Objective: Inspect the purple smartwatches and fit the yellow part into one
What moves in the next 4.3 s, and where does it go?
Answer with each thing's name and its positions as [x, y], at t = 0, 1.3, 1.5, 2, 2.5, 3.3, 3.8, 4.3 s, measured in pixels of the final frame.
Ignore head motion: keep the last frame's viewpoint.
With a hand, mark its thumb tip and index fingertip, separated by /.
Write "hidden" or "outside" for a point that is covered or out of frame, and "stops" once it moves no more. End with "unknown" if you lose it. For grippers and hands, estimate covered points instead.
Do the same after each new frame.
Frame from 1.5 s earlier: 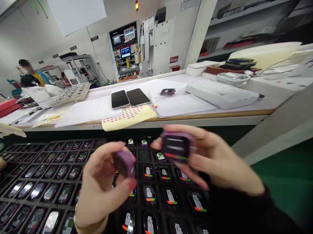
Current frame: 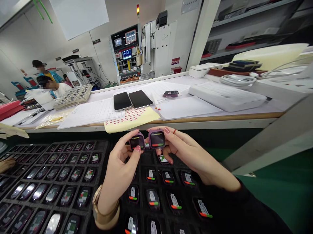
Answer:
purple smartwatch: [137, 142] [136, 141] [134, 141] [131, 143] [130, 142] [131, 141] [139, 143] [149, 156]
left hand: [140, 146]/[139, 130] [142, 146]/[136, 130] [142, 148]/[134, 130] [139, 149]/[133, 131] [136, 147]/[132, 130] [136, 145]/[132, 131] [144, 150]/[140, 134] [153, 162]/[152, 150]
right hand: [159, 128]/[146, 132] [152, 148]/[145, 132] [151, 149]/[144, 132] [154, 149]/[147, 129] [153, 148]/[147, 129] [155, 148]/[148, 129] [159, 146]/[150, 128] [156, 158]/[145, 130]

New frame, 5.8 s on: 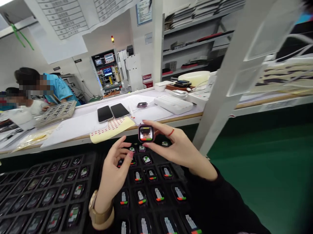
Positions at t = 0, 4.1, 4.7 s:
purple smartwatch: [146, 133] [61, 152] [127, 150]
left hand: [130, 152]/[125, 137] [76, 160]/[53, 137] [134, 159]/[126, 140]

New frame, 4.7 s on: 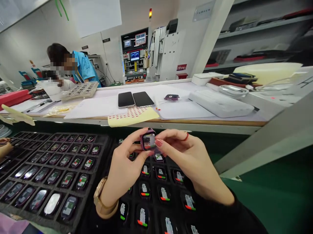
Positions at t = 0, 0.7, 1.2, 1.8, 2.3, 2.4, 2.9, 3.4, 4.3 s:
purple smartwatch: [148, 140] [151, 143] [151, 143] [148, 140] [150, 144] [148, 140] [201, 109] [195, 110] [188, 107]
left hand: [152, 151]/[149, 129] [154, 153]/[152, 132] [153, 154]/[151, 133] [151, 151]/[145, 131] [153, 154]/[148, 133] [151, 151]/[145, 130] [133, 140]/[133, 127] [137, 140]/[138, 130] [124, 133]/[122, 132]
right hand: [152, 140]/[155, 141] [153, 136]/[156, 138] [153, 137]/[155, 139] [156, 133]/[138, 128] [156, 137]/[140, 133] [152, 136]/[140, 137] [190, 112]/[206, 99] [195, 113]/[200, 107] [152, 152]/[156, 154]

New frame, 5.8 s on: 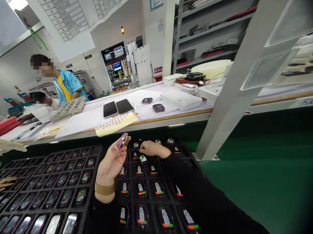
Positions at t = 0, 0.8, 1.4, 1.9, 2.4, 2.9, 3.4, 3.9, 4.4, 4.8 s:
purple smartwatch with open back: [123, 140] [120, 141] [122, 145] [120, 146] [126, 148] [126, 148] [127, 150] [126, 150] stops
yellow-edged battery: [127, 140] [123, 143] [126, 143] [125, 144] [129, 144] [129, 141] [130, 145] [130, 147] stops
left hand: [121, 144]/[124, 138] [114, 143]/[123, 140] [121, 150]/[125, 137] [118, 149]/[124, 137] [132, 154]/[126, 138] [133, 153]/[124, 139] [136, 158]/[127, 138] [127, 160]/[128, 138] [130, 161]/[129, 139] [125, 164]/[130, 139]
right hand: [136, 150]/[138, 151] [123, 143]/[129, 140] [123, 143]/[127, 141] [124, 143]/[128, 142] [125, 143]/[127, 139] [126, 143]/[125, 134] [125, 145]/[128, 142] [128, 143]/[128, 141] [128, 147]/[128, 143] [127, 149]/[130, 145]

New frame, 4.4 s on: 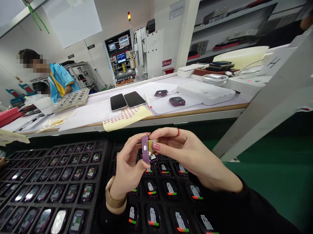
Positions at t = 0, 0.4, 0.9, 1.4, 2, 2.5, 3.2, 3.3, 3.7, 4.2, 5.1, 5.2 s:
purple smartwatch with open back: [146, 150] [144, 149] [144, 151] [151, 159] [154, 166] [144, 165] [142, 158] [144, 158] [136, 155] [142, 156] [140, 154] [140, 153]
yellow-edged battery: [152, 146] [152, 147] [152, 147] [158, 156] [163, 168] [164, 176] [158, 184] [161, 184] [150, 163] [154, 162] [152, 164] [152, 167]
left hand: [155, 163]/[149, 135] [147, 166]/[148, 135] [154, 163]/[147, 137] [160, 171]/[152, 141] [165, 186]/[155, 146] [150, 185]/[148, 146] [146, 173]/[145, 140] [146, 175]/[146, 140] [138, 173]/[140, 139] [145, 173]/[143, 139] [128, 167]/[147, 140] [129, 163]/[147, 141]
right hand: [151, 145]/[149, 140] [151, 148]/[151, 142] [151, 145]/[145, 140] [151, 157]/[155, 152] [160, 163]/[167, 176] [163, 175]/[171, 196] [165, 185]/[160, 199] [168, 182]/[162, 198] [156, 160]/[153, 165] [157, 159]/[153, 162] [157, 157]/[151, 158] [157, 151]/[153, 154]

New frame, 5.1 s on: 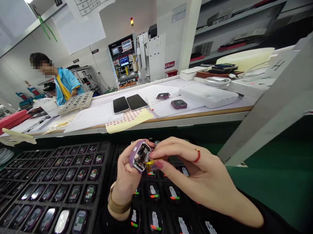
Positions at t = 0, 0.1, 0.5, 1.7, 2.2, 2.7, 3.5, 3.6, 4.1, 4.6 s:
purple smartwatch with open back: [140, 155] [141, 155] [150, 159] [139, 148] [142, 150] [142, 151] [146, 151] [145, 153] [141, 150] [143, 150]
yellow-edged battery: [152, 166] [152, 168] [159, 172] [152, 153] [154, 153] [154, 155] [156, 153] [156, 153] [151, 150] [153, 155]
left hand: [129, 167]/[148, 142] [130, 164]/[148, 144] [138, 161]/[155, 147] [130, 155]/[140, 136] [135, 163]/[143, 137] [134, 162]/[146, 138] [141, 162]/[147, 139] [140, 162]/[147, 139] [134, 160]/[141, 137] [137, 160]/[144, 138]
right hand: [157, 159]/[151, 160] [158, 153]/[153, 155] [160, 150]/[159, 154] [146, 156]/[149, 154] [151, 153]/[151, 156] [149, 154]/[151, 158] [153, 154]/[144, 144] [152, 154]/[143, 141] [152, 152]/[142, 137] [151, 155]/[144, 144]

